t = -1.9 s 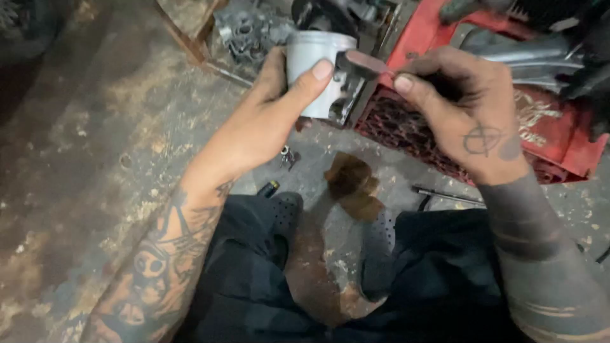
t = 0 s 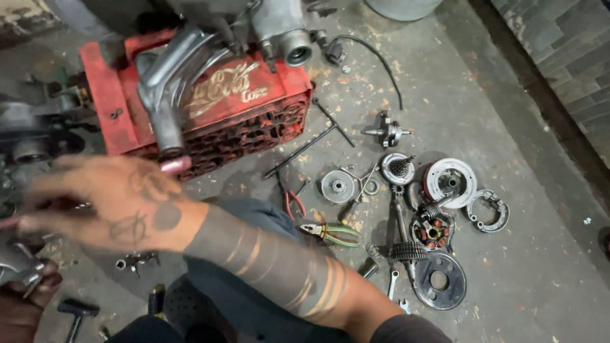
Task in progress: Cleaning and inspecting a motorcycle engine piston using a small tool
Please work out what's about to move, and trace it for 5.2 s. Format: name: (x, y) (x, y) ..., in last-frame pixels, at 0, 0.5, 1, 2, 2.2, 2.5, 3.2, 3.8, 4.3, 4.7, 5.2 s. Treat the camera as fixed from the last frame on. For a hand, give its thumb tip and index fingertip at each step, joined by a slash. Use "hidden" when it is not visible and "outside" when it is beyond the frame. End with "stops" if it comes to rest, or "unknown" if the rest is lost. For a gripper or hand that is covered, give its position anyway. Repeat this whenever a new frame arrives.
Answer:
red toothbrush: (67, 208) (26, 234) outside outside outside outside outside outside outside outside outside
right hand: (35, 226)/(33, 213) outside outside outside outside outside outside outside outside outside outside

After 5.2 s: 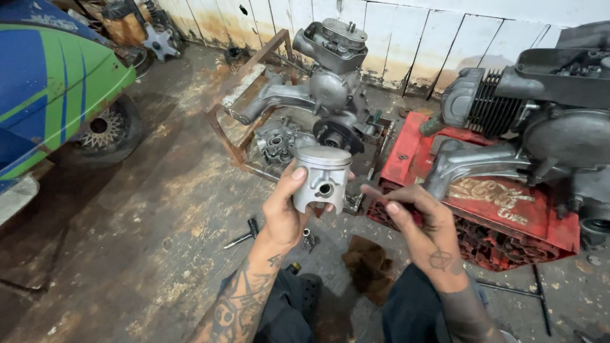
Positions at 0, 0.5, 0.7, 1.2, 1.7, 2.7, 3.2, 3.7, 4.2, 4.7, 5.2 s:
silver engine piston: (321, 179) (323, 193) (325, 196) (341, 188) (338, 184) (332, 183) (338, 186) (339, 191) (331, 190) (337, 192) (329, 185)
red toothbrush: (389, 202) (390, 214) (389, 215) (403, 198) (389, 210) (376, 215) (398, 196) (387, 206) (390, 209) (390, 212) (374, 206)
left hand: (299, 172)/(332, 153) (294, 192)/(328, 161) (295, 203)/(331, 164) (319, 177)/(348, 164) (331, 182)/(333, 158) (334, 184)/(331, 163) (323, 177)/(322, 160) (327, 187)/(321, 167) (312, 175)/(343, 179) (329, 188)/(340, 173) (333, 186)/(325, 165)
right hand: (388, 209)/(384, 208) (388, 218)/(384, 210) (390, 222)/(387, 214) (404, 208)/(401, 196) (392, 214)/(388, 204) (381, 225)/(380, 215) (399, 207)/(393, 195) (389, 214)/(388, 203) (389, 220)/(389, 208) (390, 222)/(392, 205) (377, 216)/(373, 206)

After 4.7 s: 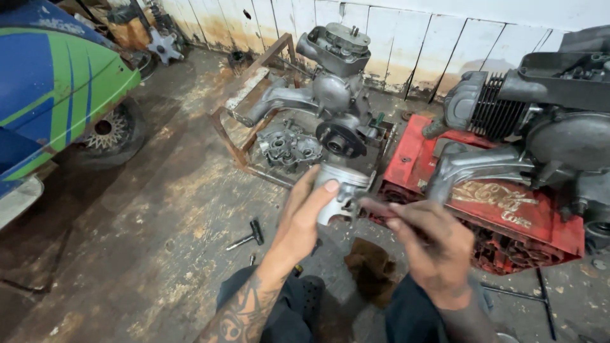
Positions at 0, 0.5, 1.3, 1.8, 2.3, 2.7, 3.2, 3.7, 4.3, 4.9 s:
silver engine piston: (340, 193) (331, 187) (327, 173) (348, 189) (277, 155) (311, 168) (341, 187) (325, 173) (326, 174) (310, 174)
red toothbrush: (393, 214) (377, 208) (385, 197) (378, 210) (371, 209) (362, 215) (371, 214) (391, 195) (379, 203) (368, 221)
left hand: (332, 189)/(343, 175) (336, 188)/(328, 167) (305, 158)/(332, 169) (344, 188)/(339, 177) (256, 147)/(283, 142) (300, 158)/(320, 150) (350, 189)/(333, 172) (321, 167)/(326, 168) (324, 172)/(303, 167) (303, 163)/(317, 159)
right hand: (393, 224)/(395, 208) (379, 218)/(375, 208) (383, 204)/(384, 196) (380, 223)/(370, 196) (379, 222)/(368, 211) (374, 232)/(362, 209) (375, 226)/(374, 203) (398, 205)/(401, 191) (386, 217)/(385, 204) (381, 233)/(374, 223)

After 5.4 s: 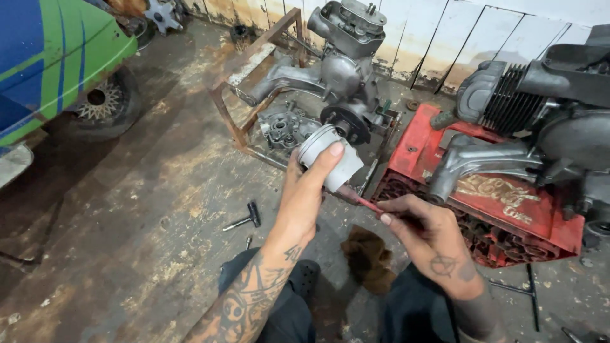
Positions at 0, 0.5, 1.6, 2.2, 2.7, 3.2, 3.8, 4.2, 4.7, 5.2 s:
silver engine piston: (331, 158) (327, 157) (329, 156) (312, 152) (318, 157) (344, 170) (327, 160) (325, 160) (339, 163) (336, 162)
red toothbrush: (378, 210) (424, 176) (384, 203) (403, 186) (388, 194) (397, 195) (360, 216) (391, 204) (418, 191) (437, 181)
left hand: (333, 153)/(315, 145) (328, 150)/(330, 142) (299, 125)/(338, 143) (279, 128)/(322, 145) (286, 128)/(323, 145) (314, 142)/(347, 164) (304, 142)/(330, 133) (300, 139)/(335, 150) (309, 140)/(350, 150) (302, 136)/(351, 152)
right hand: (388, 223)/(382, 210) (432, 193)/(438, 180) (389, 208)/(388, 199) (407, 194)/(409, 185) (389, 202)/(392, 194) (400, 201)/(405, 193) (371, 227)/(367, 225) (400, 218)/(397, 201) (422, 202)/(422, 187) (446, 190)/(441, 180)

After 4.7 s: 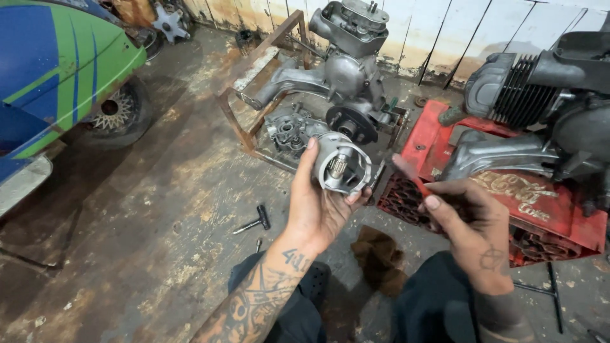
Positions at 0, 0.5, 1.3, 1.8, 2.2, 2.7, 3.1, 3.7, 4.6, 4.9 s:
silver engine piston: (342, 165) (339, 165) (439, 225) (451, 236) (459, 238) (456, 241) (459, 251) (436, 240) (381, 197) (382, 197)
red toothbrush: (425, 191) (445, 180) (495, 151) (525, 160) (531, 163) (531, 174) (521, 171) (513, 169) (472, 185) (460, 191)
left hand: (311, 143)/(353, 151) (304, 139)/(353, 154) (445, 266)/(441, 186) (443, 271)/(451, 203) (435, 269)/(453, 211) (425, 272)/(447, 222) (415, 280)/(452, 247) (406, 267)/(442, 236) (389, 227)/(371, 174) (391, 227)/(372, 172)
right hand: (430, 203)/(429, 187) (455, 191)/(449, 180) (543, 181)/(469, 154) (581, 191)/(499, 147) (568, 209)/(474, 154) (575, 227)/(473, 157) (578, 216)/(471, 154) (549, 192)/(479, 154) (477, 185)/(471, 178) (457, 199)/(453, 180)

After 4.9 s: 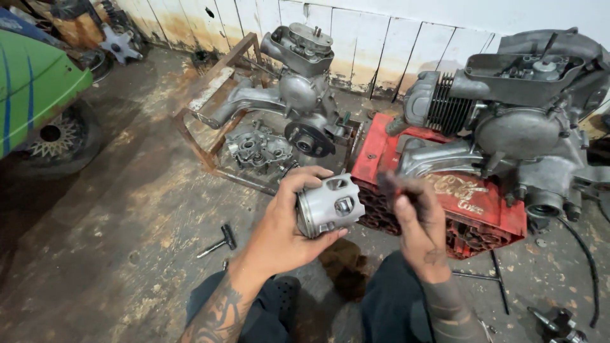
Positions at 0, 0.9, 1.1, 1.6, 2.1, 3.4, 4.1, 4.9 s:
silver engine piston: (329, 205) (322, 203) (322, 204) (327, 213) (321, 210) (314, 204) (305, 198) (312, 208)
red toothbrush: (400, 193) (392, 188) (392, 194) (380, 203) (384, 204) (379, 198) stops
left hand: (340, 233)/(316, 182) (333, 228)/(310, 182) (336, 231)/(309, 185) (335, 239)/(317, 191) (329, 235)/(307, 191) (322, 230)/(301, 187) (317, 226)/(291, 180) (325, 244)/(303, 180)
right hand: (398, 201)/(394, 184) (389, 197)/(391, 185) (387, 202)/(387, 190) (381, 213)/(381, 195) (384, 215)/(384, 194) (382, 207)/(385, 193) (385, 205)/(390, 192) (386, 202)/(387, 188)

